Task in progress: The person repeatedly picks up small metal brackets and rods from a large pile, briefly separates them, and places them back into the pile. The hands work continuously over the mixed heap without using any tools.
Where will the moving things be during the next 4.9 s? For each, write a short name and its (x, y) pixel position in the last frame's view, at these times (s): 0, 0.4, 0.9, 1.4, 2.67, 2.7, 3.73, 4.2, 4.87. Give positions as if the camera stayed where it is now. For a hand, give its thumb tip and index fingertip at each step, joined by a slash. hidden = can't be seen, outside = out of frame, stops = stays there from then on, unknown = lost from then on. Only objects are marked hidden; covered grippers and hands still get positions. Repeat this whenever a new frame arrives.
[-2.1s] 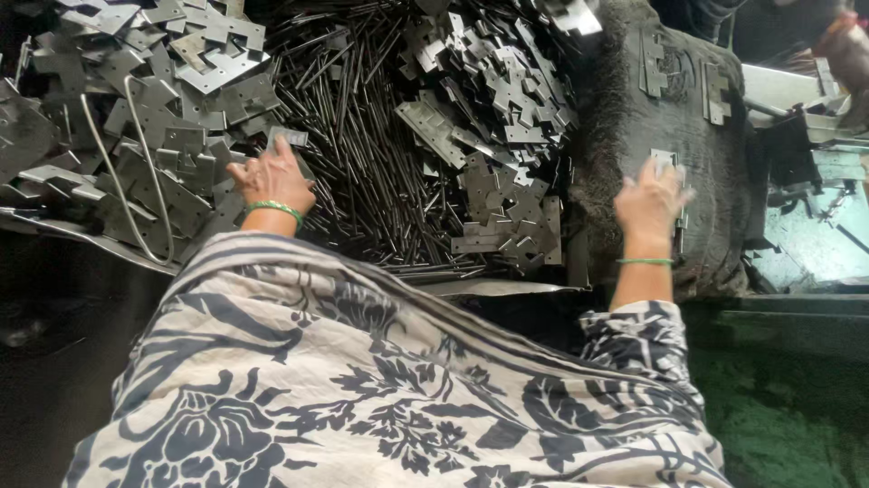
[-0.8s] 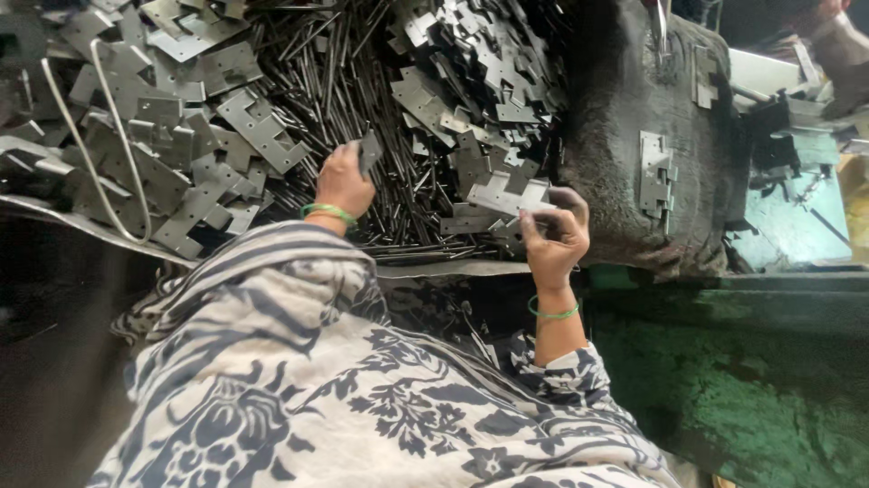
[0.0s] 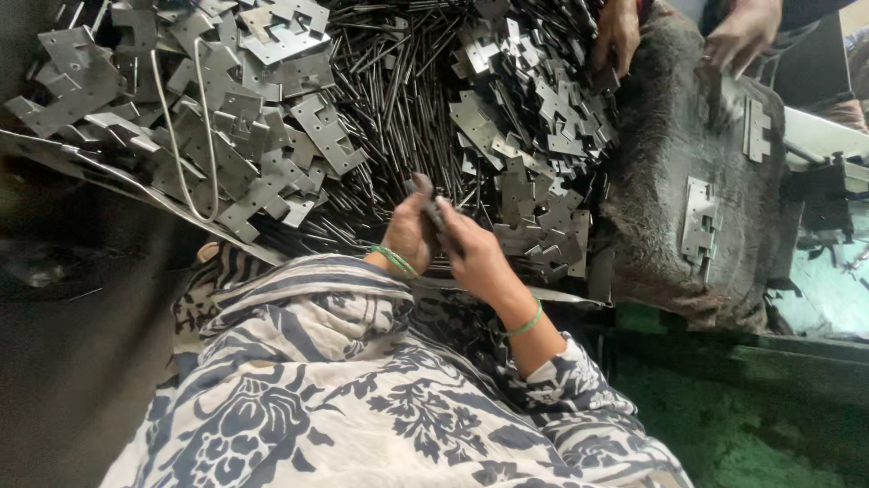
notched steel hinge leaf: (426, 210) (679, 172) (670, 188) (670, 188) (670, 188) (670, 188) hidden hidden hidden
notched steel hinge leaf: (440, 224) (689, 176) (673, 189) (673, 189) (673, 189) (673, 189) hidden hidden hidden
notched steel hinge leaf: hidden (325, 127) (315, 122) (418, 197) (368, 184) (374, 195) (719, 167) (670, 190) (670, 190)
notched steel hinge leaf: hidden hidden hidden hidden (506, 232) (505, 231) (719, 170) (673, 192) (673, 192)
notched steel hinge leaf: hidden hidden hidden hidden hidden hidden (307, 163) (301, 167) (317, 138)
notched steel hinge leaf: hidden hidden hidden hidden hidden hidden (479, 241) (479, 241) (510, 231)
left hand: (420, 183)/(441, 192) (340, 191)/(344, 142) (330, 176)/(325, 157) (379, 185)/(385, 180) (376, 165)/(394, 169) (381, 173)/(402, 181) (333, 209)/(290, 169) (321, 201)/(303, 175) (315, 184)/(319, 158)
right hand: (448, 240)/(442, 195) (676, 185)/(693, 167) (544, 192)/(559, 170) (558, 218)/(546, 197) (514, 230)/(515, 206) (510, 235)/(514, 205) (681, 205)/(710, 173) (515, 231)/(520, 198) (533, 243)/(531, 229)

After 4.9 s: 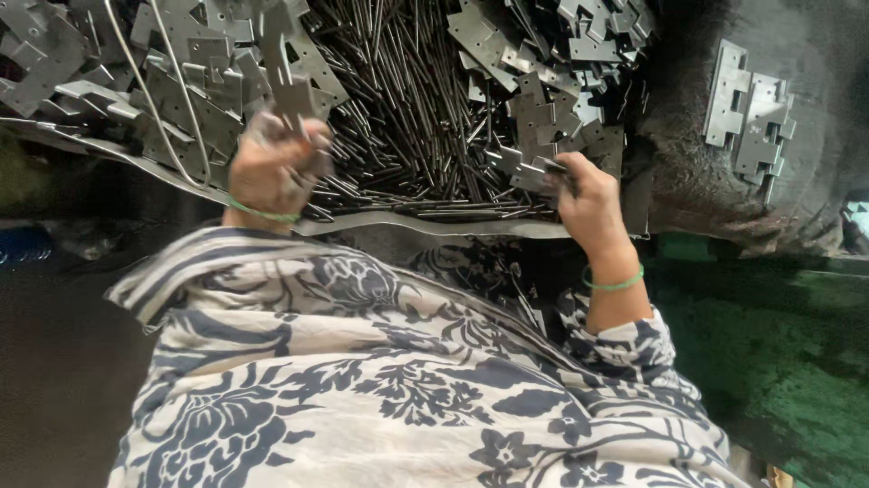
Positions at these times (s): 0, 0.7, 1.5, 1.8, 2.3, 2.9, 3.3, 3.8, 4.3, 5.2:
notched steel hinge leaf: (288, 75) (419, 147) (437, 139) (764, 73) (755, 111) hidden hidden hidden hidden hidden
notched steel hinge leaf: (527, 168) (559, 182) (453, 133) (765, 77) (759, 113) hidden hidden hidden hidden hidden
notched steel hinge leaf: hidden hidden hidden (307, 80) (394, 134) (431, 193) (378, 147) (412, 169) (714, 79) (740, 106)
notched steel hinge leaf: hidden hidden hidden hidden hidden (548, 165) (571, 169) (429, 181) (718, 84) (743, 108)
left hand: (299, 130)/(299, 99) (405, 151)/(410, 135) (411, 165)/(415, 138) (338, 140)/(321, 102) (368, 113)/(360, 102) (415, 200)/(411, 189) (392, 169)/(390, 157) (401, 142)/(437, 149) (277, 75)/(234, 71) (220, 152)/(269, 113)
right hand: (554, 180)/(551, 164) (586, 161)/(598, 149) (481, 176)/(480, 134) (739, 122)/(774, 70) (537, 187)/(533, 167) (558, 171)/(578, 134) (590, 181)/(612, 161) (439, 219)/(434, 168) (693, 131)/(733, 87) (574, 207)/(565, 190)

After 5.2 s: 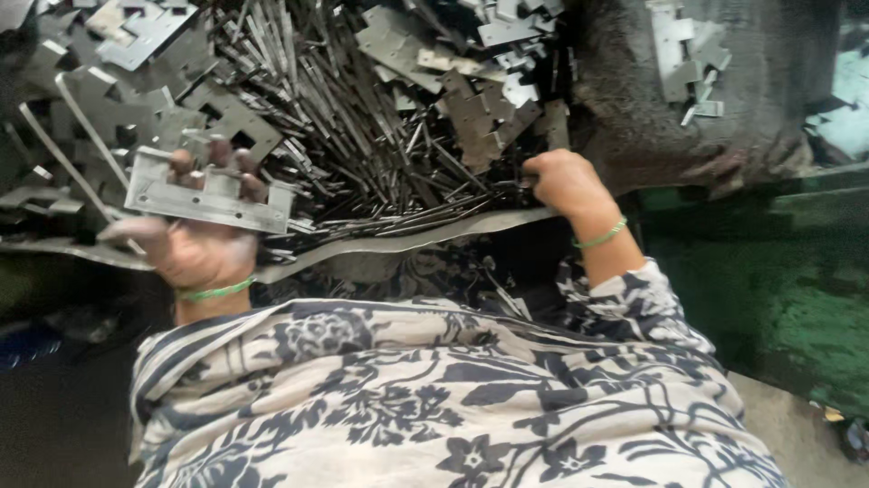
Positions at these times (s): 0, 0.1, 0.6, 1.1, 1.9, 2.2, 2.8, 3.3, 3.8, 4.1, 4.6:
notched steel hinge leaf: (208, 197) (237, 199) (359, 211) (276, 176) (328, 245) (344, 180) (670, 7) (688, 42) stops
notched steel hinge leaf: hidden hidden (538, 138) (531, 166) (343, 215) (359, 181) (675, 8) (692, 43) stops
notched steel hinge leaf: hidden hidden hidden hidden hidden hidden (257, 120) (265, 103) (368, 204) (375, 195) (390, 204)
notched steel hinge leaf: hidden hidden hidden hidden hidden hidden hidden (526, 160) (559, 125) (491, 156) (456, 174)
left hand: (138, 231)/(183, 179) (278, 193)/(274, 169) (348, 219)/(354, 210) (299, 159)/(300, 155) (354, 178)/(388, 161) (420, 179)/(406, 147) (297, 160)/(293, 129) (268, 142)/(249, 121) (349, 215)/(356, 199) (362, 209)/(370, 184) (365, 216)/(368, 193)
right hand: (537, 185)/(525, 170) (550, 183)/(536, 164) (575, 136)/(582, 128) (540, 171)/(556, 141) (455, 197)/(461, 191) (446, 188)/(440, 149) (631, 62)/(653, 19) (543, 155)/(536, 137) (570, 144)/(573, 131) (507, 182)/(498, 154) (469, 187)/(458, 162)

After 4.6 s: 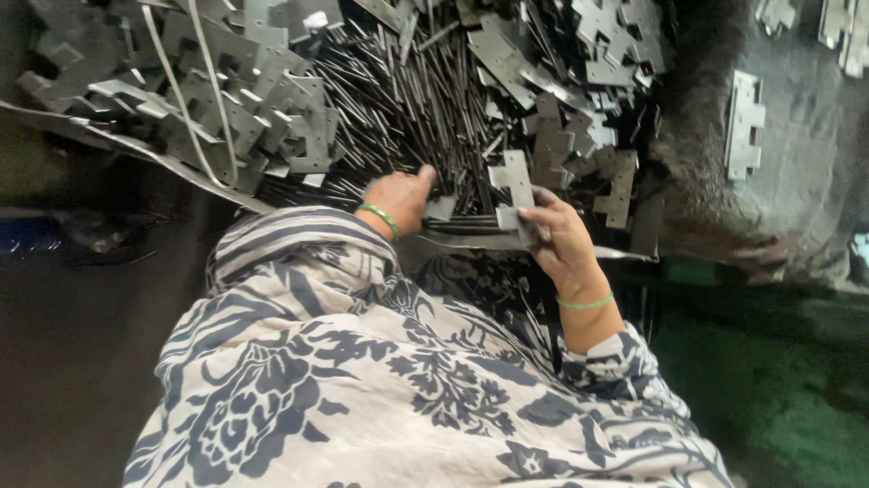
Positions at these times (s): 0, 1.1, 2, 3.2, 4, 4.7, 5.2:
notched steel hinge leaf: (437, 207) (741, 138) (743, 129) (743, 129) hidden hidden hidden
notched steel hinge leaf: (516, 197) (745, 142) (747, 132) (747, 132) hidden hidden hidden
notched steel hinge leaf: hidden (342, 95) (428, 152) (398, 148) (392, 103) (789, 154) (789, 154)
notched steel hinge leaf: hidden hidden hidden (593, 179) (547, 148) (794, 157) (794, 157)
notched steel hinge leaf: hidden hidden hidden hidden hidden (378, 114) (416, 76)
left hand: (409, 212)/(418, 191) (341, 126)/(291, 84) (395, 120)/(403, 128) (381, 164)/(385, 146) (425, 137)/(401, 107) (359, 119)/(354, 103) (405, 53)/(414, 58)
right hand: (522, 212)/(517, 186) (713, 168)/(766, 139) (530, 160)/(569, 128) (607, 201)/(624, 177) (561, 182)/(557, 151) (597, 170)/(612, 134) (606, 163)/(614, 151)

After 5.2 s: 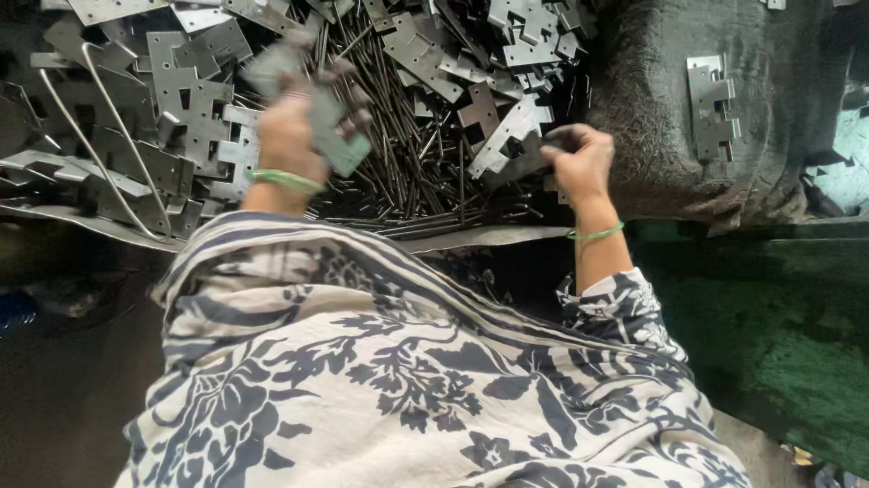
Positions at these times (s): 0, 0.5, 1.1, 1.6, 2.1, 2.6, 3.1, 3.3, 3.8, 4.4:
notched steel hinge leaf: (307, 108) (403, 150) (372, 196) (592, 109) (764, 102) (746, 113) stops
notched steel hinge leaf: (523, 163) (560, 163) (393, 207) (596, 112) (766, 104) (749, 115) stops
notched steel hinge leaf: hidden hidden hidden (237, 119) (268, 148) (298, 97) (413, 172) (415, 169) (407, 165) (437, 131)
notched steel hinge leaf: hidden hidden hidden hidden hidden hidden (542, 172) (549, 171) (552, 180) (564, 174)
left hand: (312, 80)/(324, 82) (413, 164)/(429, 150) (386, 157)/(413, 171) (278, 178)/(241, 141) (255, 168)/(251, 146) (326, 124)/(329, 116) (424, 166)/(422, 164) (427, 164)/(424, 160) (422, 165)/(418, 162) (434, 124)/(436, 112)
right hand: (546, 144)/(551, 130) (585, 161)/(583, 160) (421, 233)/(419, 186) (589, 142)/(605, 111) (736, 111)/(740, 96) (483, 144)/(509, 123) (552, 173)/(561, 154) (563, 169)/(571, 155) (564, 179)/(573, 165) (586, 183)/(611, 159)

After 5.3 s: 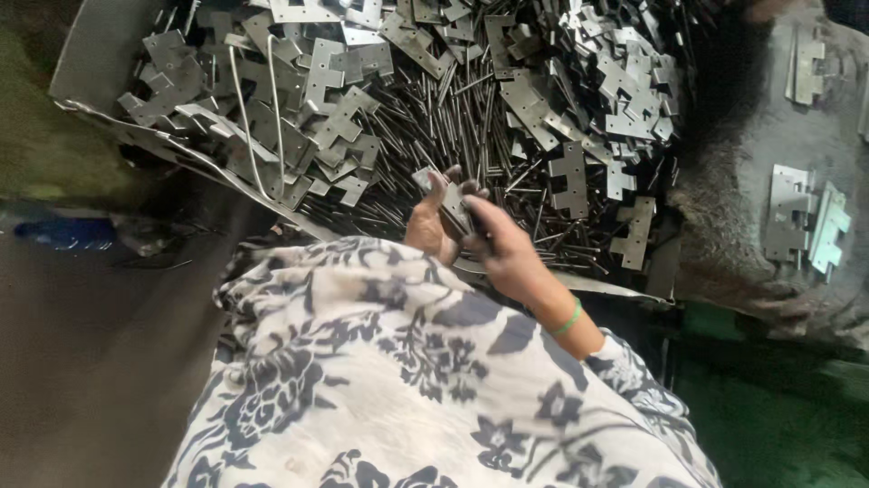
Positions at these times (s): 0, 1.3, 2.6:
notched steel hinge leaf: (443, 201) (750, 190) (750, 190)
notched steel hinge leaf: (459, 211) (755, 193) (755, 193)
notched steel hinge leaf: hidden (290, 143) (456, 174)
notched steel hinge leaf: (633, 232) (637, 215) (628, 207)
left hand: (428, 175)/(456, 169) (262, 105)/(286, 99) (473, 171)/(488, 156)
right hand: (484, 239)/(479, 203) (614, 242)/(642, 223) (654, 193)/(652, 182)

